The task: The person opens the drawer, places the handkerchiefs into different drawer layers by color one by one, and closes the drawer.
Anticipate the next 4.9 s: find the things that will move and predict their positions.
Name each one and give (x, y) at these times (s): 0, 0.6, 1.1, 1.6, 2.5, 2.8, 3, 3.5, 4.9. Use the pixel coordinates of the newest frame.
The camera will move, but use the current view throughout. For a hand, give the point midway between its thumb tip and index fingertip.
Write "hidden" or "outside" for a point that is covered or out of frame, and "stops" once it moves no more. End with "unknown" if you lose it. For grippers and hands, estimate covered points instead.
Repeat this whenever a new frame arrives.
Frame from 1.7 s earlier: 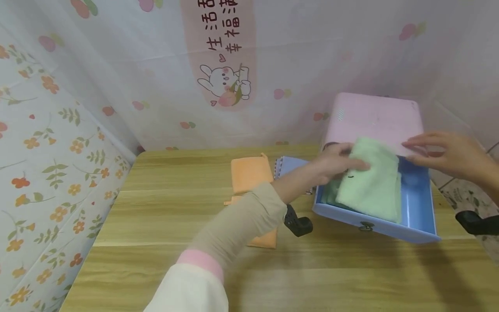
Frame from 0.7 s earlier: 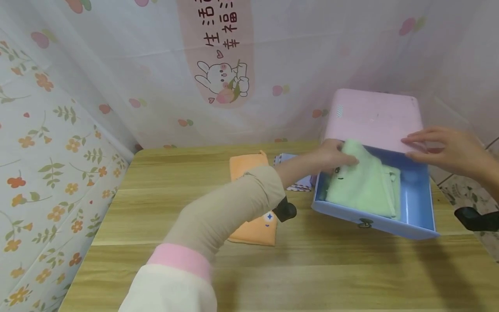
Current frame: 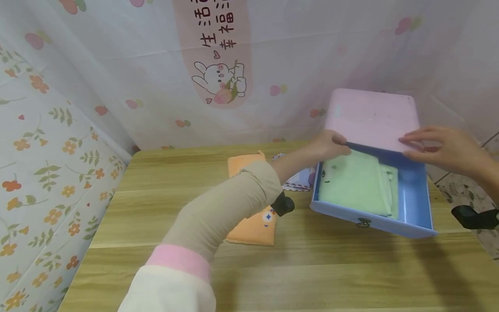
left hand: (352, 146) (360, 135) (351, 149) (358, 212) (359, 233) (365, 235) (371, 235) (372, 229) (378, 216)

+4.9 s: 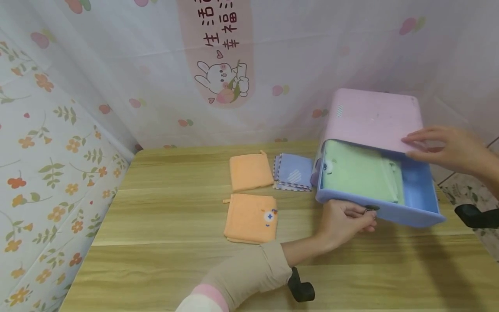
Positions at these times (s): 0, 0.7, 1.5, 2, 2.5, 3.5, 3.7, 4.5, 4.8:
blue drawer: (378, 188) (377, 173) (373, 161) (374, 156) stops
left hand: (380, 217) (377, 187) (376, 169) (376, 164) (377, 161) (361, 171) (358, 174) (359, 180) (361, 180)

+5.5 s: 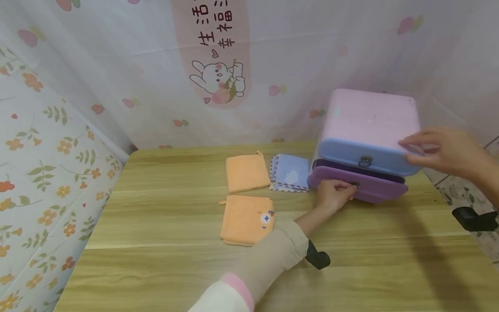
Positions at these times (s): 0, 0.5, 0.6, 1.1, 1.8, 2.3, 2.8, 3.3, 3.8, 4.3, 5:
purple drawer: (359, 182) (360, 192) (359, 194) (360, 204) stops
left hand: (359, 189) (357, 211) (356, 215) (358, 234) (355, 242) (353, 240) (350, 242) (311, 226) (268, 173) (237, 167) (232, 174)

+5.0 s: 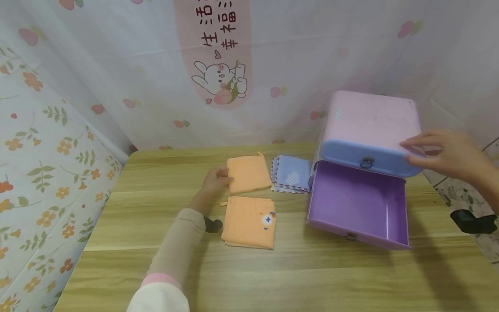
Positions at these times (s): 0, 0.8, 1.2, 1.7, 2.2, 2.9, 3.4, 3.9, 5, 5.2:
plain orange handkerchief: (249, 173) (249, 173) (250, 173) (250, 174) (250, 173) (245, 173) (249, 172) (254, 170) (300, 173) (312, 183)
left hand: (233, 175) (235, 175) (236, 171) (240, 170) (241, 170) (235, 168) (240, 166) (245, 162) (287, 163) (302, 171)

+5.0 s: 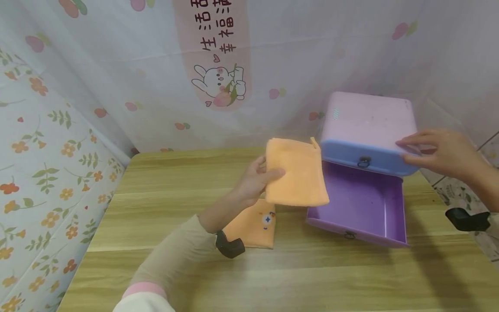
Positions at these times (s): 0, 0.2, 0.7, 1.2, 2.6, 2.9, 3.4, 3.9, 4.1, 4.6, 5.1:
plain orange handkerchief: (296, 172) (308, 182) (334, 191) (352, 199) (363, 200) (359, 201) (353, 204) stops
left hand: (285, 163) (299, 171) (325, 178) (344, 185) (359, 188) (355, 185) (348, 178) (324, 171) (299, 168) (255, 182) (234, 200)

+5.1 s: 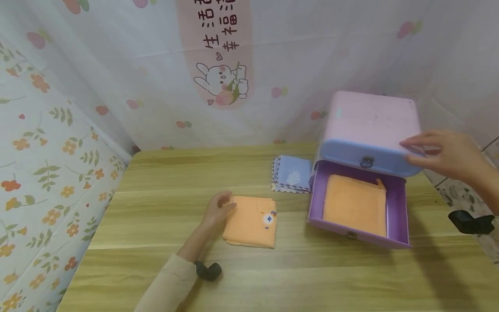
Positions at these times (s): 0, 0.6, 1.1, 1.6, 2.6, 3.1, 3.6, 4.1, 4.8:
orange handkerchief with bear face: (250, 222) (249, 223) (250, 221) (251, 223) (248, 220) (249, 220) (253, 217) (257, 213) (273, 205)
left hand: (236, 199) (236, 204) (237, 205) (241, 208) (238, 201) (241, 202) (245, 202) (249, 196) (264, 183)

